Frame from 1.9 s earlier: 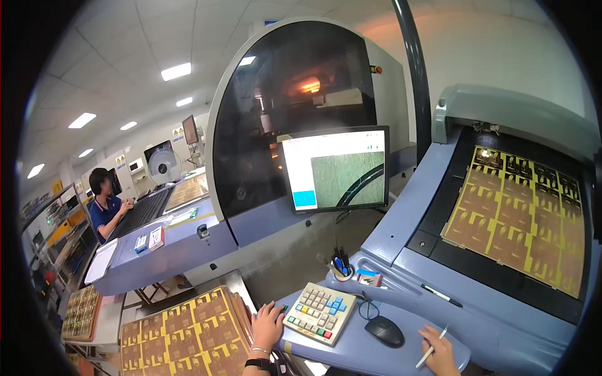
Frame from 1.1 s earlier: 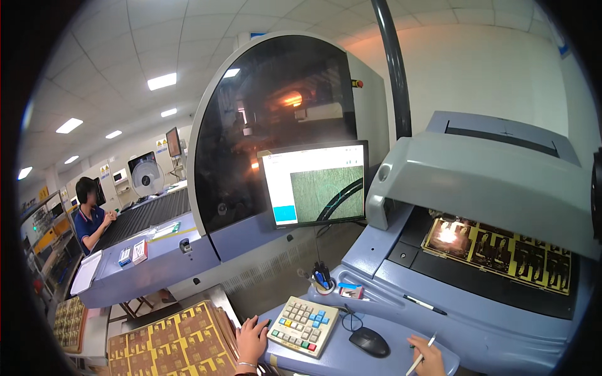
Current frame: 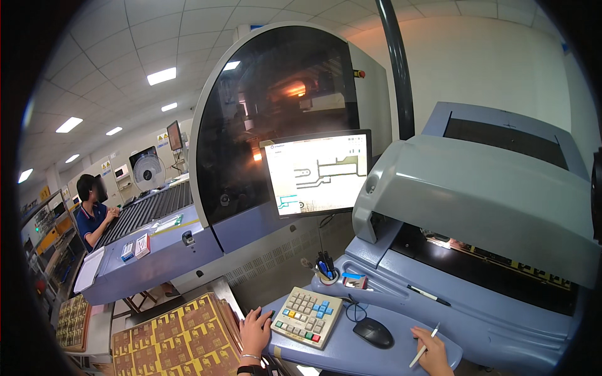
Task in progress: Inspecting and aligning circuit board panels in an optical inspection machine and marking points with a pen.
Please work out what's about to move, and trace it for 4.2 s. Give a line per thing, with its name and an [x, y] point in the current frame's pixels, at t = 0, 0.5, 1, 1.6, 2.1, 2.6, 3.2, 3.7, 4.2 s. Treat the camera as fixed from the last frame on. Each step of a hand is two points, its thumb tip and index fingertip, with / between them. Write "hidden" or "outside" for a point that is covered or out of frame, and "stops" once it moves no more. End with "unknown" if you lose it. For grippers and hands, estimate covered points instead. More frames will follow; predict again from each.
white pen-shaped tool: [424, 346] [460, 337] [486, 288] [470, 248] [461, 245] stops
right hand: [421, 342]/[414, 330] [452, 325]/[444, 321] [475, 281]/[474, 283] [462, 244]/[464, 244] [455, 241]/[457, 241] stops

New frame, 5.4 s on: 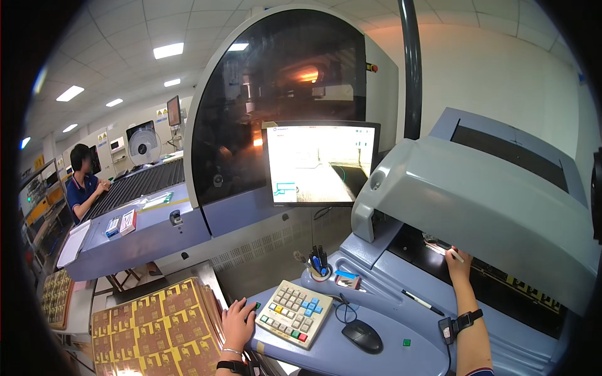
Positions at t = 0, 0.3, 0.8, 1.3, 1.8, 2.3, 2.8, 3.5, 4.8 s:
white pen-shaped tool: [455, 254] [455, 254] [454, 254] [457, 256] [457, 256] [460, 257] [466, 353] [455, 368] [499, 317]
right hand: [447, 251]/[452, 249] [448, 251]/[452, 248] [448, 251]/[451, 249] [448, 253]/[449, 252] [450, 252]/[453, 250] [451, 252]/[453, 250] [453, 344]/[453, 342] [449, 354]/[448, 346] [498, 310]/[499, 301]

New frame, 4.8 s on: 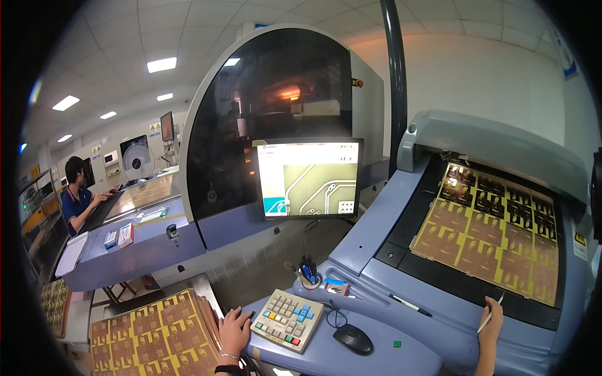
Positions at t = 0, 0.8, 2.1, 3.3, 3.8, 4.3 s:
white pen-shaped tool: [490, 315] [471, 330] [501, 281] hidden hidden hidden
copper and yellow circuit board panel: [153, 343] [153, 343] [160, 363] [154, 327] [328, 200] [418, 238]
right hand: [488, 308]/[488, 299] [470, 328]/[468, 319] [499, 283]/[499, 263] unknown

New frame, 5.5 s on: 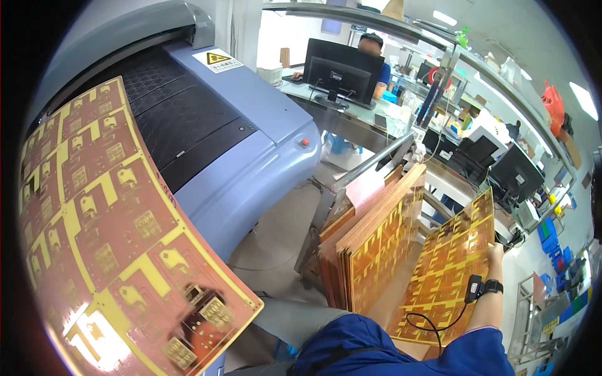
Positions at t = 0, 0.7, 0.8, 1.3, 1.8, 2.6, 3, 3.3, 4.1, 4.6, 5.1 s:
white pen-shaped tool: hidden hidden [413, 132] [290, 96] [239, 105] [191, 118] [182, 213] [200, 290] [214, 295] [208, 301] [212, 297]
copper and yellow circuit board panel: [449, 273] [387, 239] [387, 239] [387, 239] hidden hidden hidden hidden hidden hidden hidden
copper and yellow circuit board panel: hidden hidden [112, 241] [99, 146] [132, 135] [102, 149] [87, 174] stops
right hand: [488, 247]/[489, 245] [427, 170]/[428, 174] [398, 130]/[390, 126] [259, 94]/[245, 108] [262, 85]/[260, 89] [185, 122]/[182, 112] [171, 218]/[158, 210] [192, 293]/[180, 292] [204, 295]/[194, 297] [201, 301]/[192, 304] [205, 297]/[194, 300]

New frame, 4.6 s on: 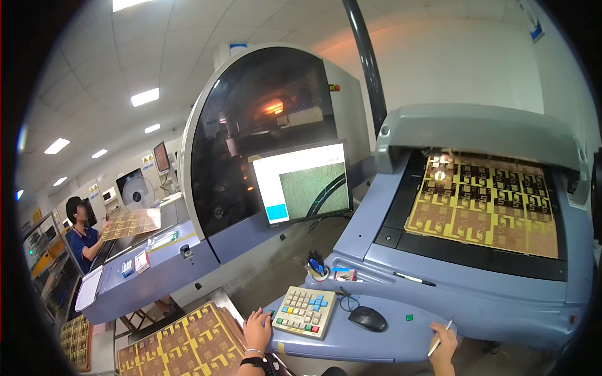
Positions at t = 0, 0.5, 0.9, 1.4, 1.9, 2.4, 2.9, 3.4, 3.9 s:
white pen-shaped tool: [440, 338] [441, 341] [464, 339] [474, 341] [492, 344] [472, 284] [473, 278] stops
right hand: [438, 334]/[434, 328] [439, 336]/[435, 328] [457, 328]/[451, 325] outside/[481, 365] [480, 339]/[478, 331] [468, 282]/[467, 272] [470, 276]/[468, 266] stops

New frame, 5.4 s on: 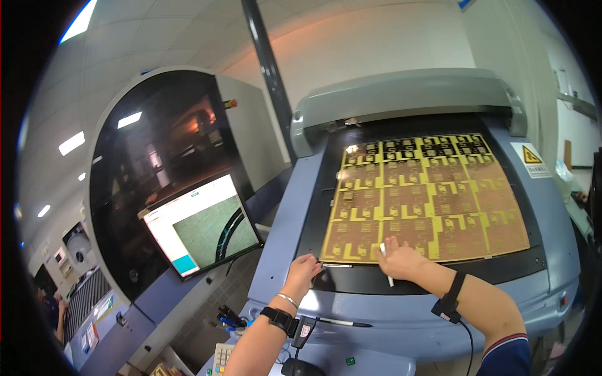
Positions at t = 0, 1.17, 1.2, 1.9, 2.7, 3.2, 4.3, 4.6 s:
white pen-shaped tool: [387, 264] hidden hidden [529, 289] [466, 270] [394, 340] [378, 355] [379, 355]
copper and yellow circuit board panel: [423, 196] [535, 182] [528, 187] [426, 190] [417, 199] stops
left hand: [314, 255]/[314, 254] [459, 269]/[475, 236] [453, 270]/[469, 239] [376, 255]/[376, 237] [246, 321]/[249, 307] [217, 375]/[214, 367] unknown

